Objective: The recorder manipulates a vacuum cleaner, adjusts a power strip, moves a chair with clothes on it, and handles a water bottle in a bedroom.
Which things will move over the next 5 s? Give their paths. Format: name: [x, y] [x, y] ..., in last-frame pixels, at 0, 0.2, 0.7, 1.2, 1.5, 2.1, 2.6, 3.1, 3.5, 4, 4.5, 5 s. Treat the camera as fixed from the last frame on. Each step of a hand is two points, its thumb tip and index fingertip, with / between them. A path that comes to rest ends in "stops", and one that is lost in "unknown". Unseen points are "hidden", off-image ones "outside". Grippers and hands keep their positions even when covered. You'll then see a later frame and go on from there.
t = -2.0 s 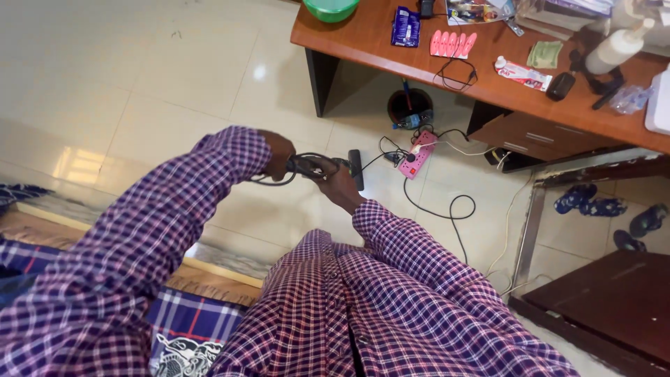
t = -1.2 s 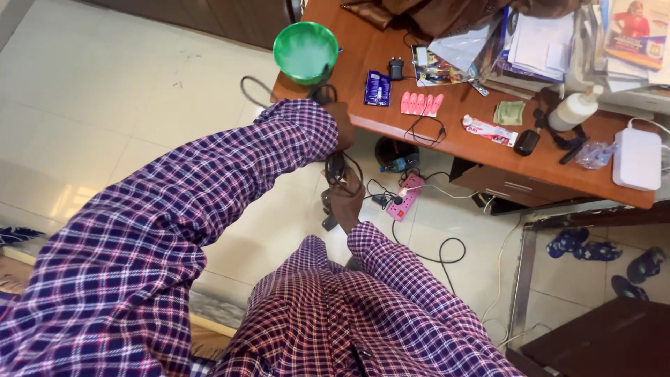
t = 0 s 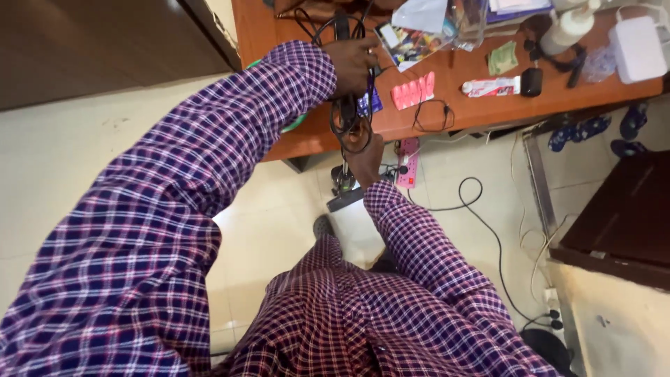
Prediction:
black stick vacuum cleaner with cord: [347, 131] [341, 133] [341, 126] [343, 122] [343, 116] [338, 125] [340, 130] [351, 127] [343, 135] [341, 141] [347, 158] [349, 159]
left hand: [341, 87]/[338, 81] [334, 89]/[333, 85] [332, 79]/[334, 78] [347, 81]/[357, 83] [343, 83]/[357, 79] [357, 37]/outside [351, 67]/[342, 61] [374, 75]/[363, 67] [352, 81]/[331, 58] [324, 112]/[305, 92] [342, 109]/[322, 93] [357, 105]/[340, 99]
right hand: [340, 133]/[350, 124] [333, 132]/[346, 126] [335, 125]/[347, 119] [334, 130]/[348, 122] [334, 125]/[347, 114] [331, 131]/[344, 129] [340, 149]/[343, 144] [364, 153]/[371, 144] [366, 205]/[374, 198] [365, 234]/[371, 226] [389, 215]/[392, 206] [373, 210]/[380, 201]

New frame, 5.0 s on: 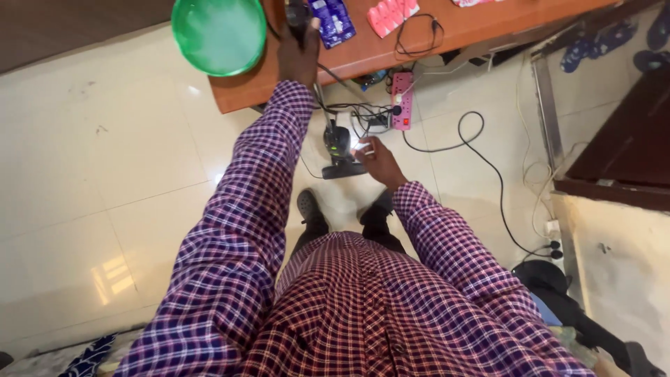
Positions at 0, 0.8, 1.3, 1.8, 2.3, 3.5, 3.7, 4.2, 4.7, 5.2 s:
left hand: [315, 24]/[297, 19] [304, 88]/[271, 64] [304, 110]/[290, 93] [309, 136]/[318, 116] [399, 217]/[408, 181] [574, 354]/[573, 336] [588, 360]/[590, 349] outside outside [611, 376]/outside
right hand: [353, 153]/[360, 143] [342, 151]/[351, 139] [328, 126]/[335, 109] [319, 138]/[321, 117] [406, 204]/[402, 176] [566, 340]/[563, 329] [583, 351]/[580, 345] outside outside outside

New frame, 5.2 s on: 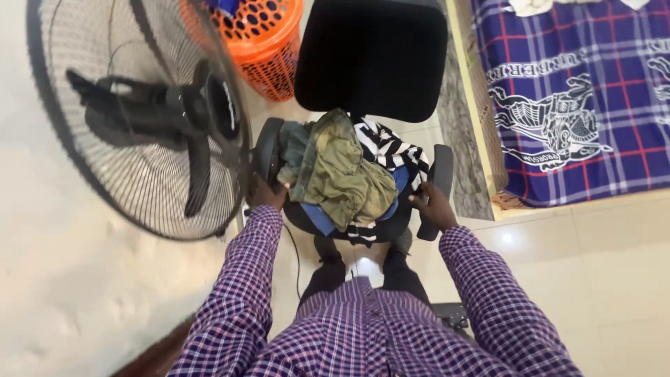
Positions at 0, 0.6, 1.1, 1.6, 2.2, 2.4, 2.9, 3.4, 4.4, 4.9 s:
black office chair piled with clothes: [351, 168] [351, 168] [351, 168] [375, 174] [374, 169] [372, 182] [372, 181] [370, 189] [612, 220] outside
left hand: [290, 186]/[254, 172] [279, 168]/[244, 158] [274, 168]/[248, 161] [291, 160]/[265, 150] [261, 139]/[263, 133] [250, 141]/[262, 141] [256, 149]/[264, 150] [246, 151]/[262, 146] [550, 156]/[537, 142] outside
right hand: [411, 198]/[424, 183] [424, 191]/[443, 172] [434, 183]/[458, 177] [473, 193]/[501, 185] [494, 197]/[525, 189] [483, 202]/[510, 198] [488, 203]/[510, 199] [472, 209]/[491, 202] outside outside

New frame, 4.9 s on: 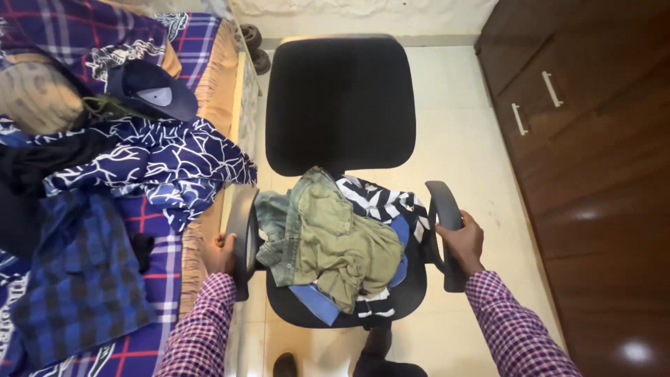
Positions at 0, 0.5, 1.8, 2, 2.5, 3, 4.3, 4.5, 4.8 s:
black office chair piled with clothes: [343, 230] [382, 240] [401, 135] [400, 126] [398, 99] [411, 80] [413, 66] [411, 66] [400, 64]
left hand: [233, 235]/[229, 237] [304, 211]/[288, 220] [344, 90]/[328, 97] [346, 79]/[331, 87] [351, 59]/[336, 66] [364, 41]/[350, 49] [406, 80]/[389, 86] [438, 90]/[423, 103] [463, 68]/[450, 81]
right hand: [438, 226]/[453, 215] [474, 233]/[494, 222] [467, 108]/[490, 104] [466, 93]/[486, 90] [463, 58]/[479, 54] [470, 36]/[485, 32] [476, 29]/[489, 15] [471, 42]/[470, 30] [470, 60]/[466, 59]

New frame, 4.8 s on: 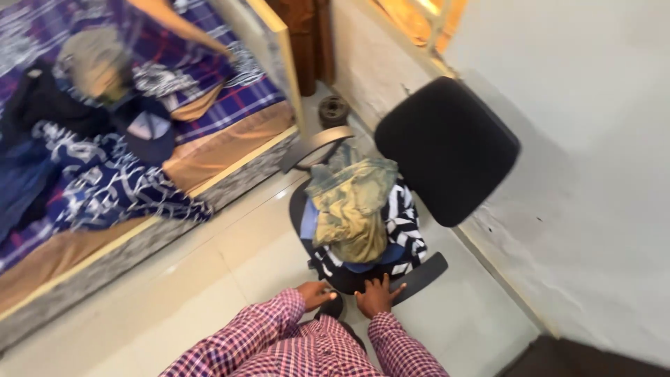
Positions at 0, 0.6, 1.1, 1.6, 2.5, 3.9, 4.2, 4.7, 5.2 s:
navy cloth with white branching pattern: [105, 194] [105, 194] [105, 194] [105, 194] [105, 194] [105, 194] [97, 148] [137, 157] [70, 107]
left hand: [335, 295]/[329, 285] [275, 368]/[258, 334] outside outside [56, 322]/[61, 320] outside/[2, 202] outside/[1, 208] outside/[13, 197] outside/[25, 170]
right hand: [356, 293]/[367, 281] [272, 328]/[275, 328] outside [103, 372]/outside [1, 349]/[25, 339] [78, 181]/[109, 159] [57, 161]/[109, 148] [104, 169]/[107, 155] outside

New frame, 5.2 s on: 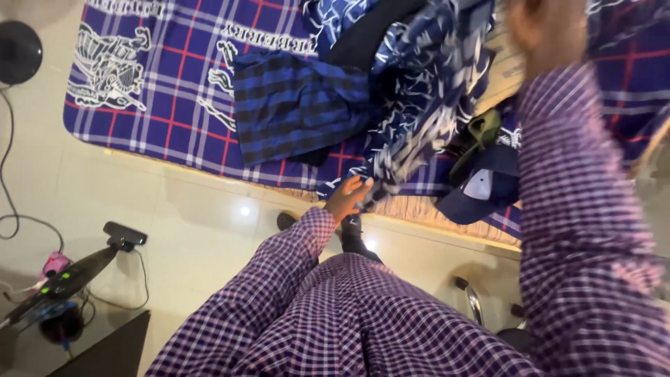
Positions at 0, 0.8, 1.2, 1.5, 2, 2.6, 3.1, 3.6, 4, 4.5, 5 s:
navy cloth with white branching pattern: [424, 99] [414, 104] [429, 32] [398, 52] [398, 52] [398, 52] hidden hidden hidden hidden hidden
left hand: [368, 182]/[359, 178] [339, 202]/[332, 203] [338, 178]/[339, 176] [332, 179]/[326, 166] [249, 243]/[224, 225] [118, 305]/[104, 299] [25, 289]/[19, 284] outside outside outside outside
right hand: [475, 49]/[467, 43] [382, 180]/[397, 187] [438, 17]/[424, 11] [347, 141]/[339, 155] [215, 217]/[199, 246] [82, 308]/[118, 311] [5, 301]/[40, 286] outside outside outside outside

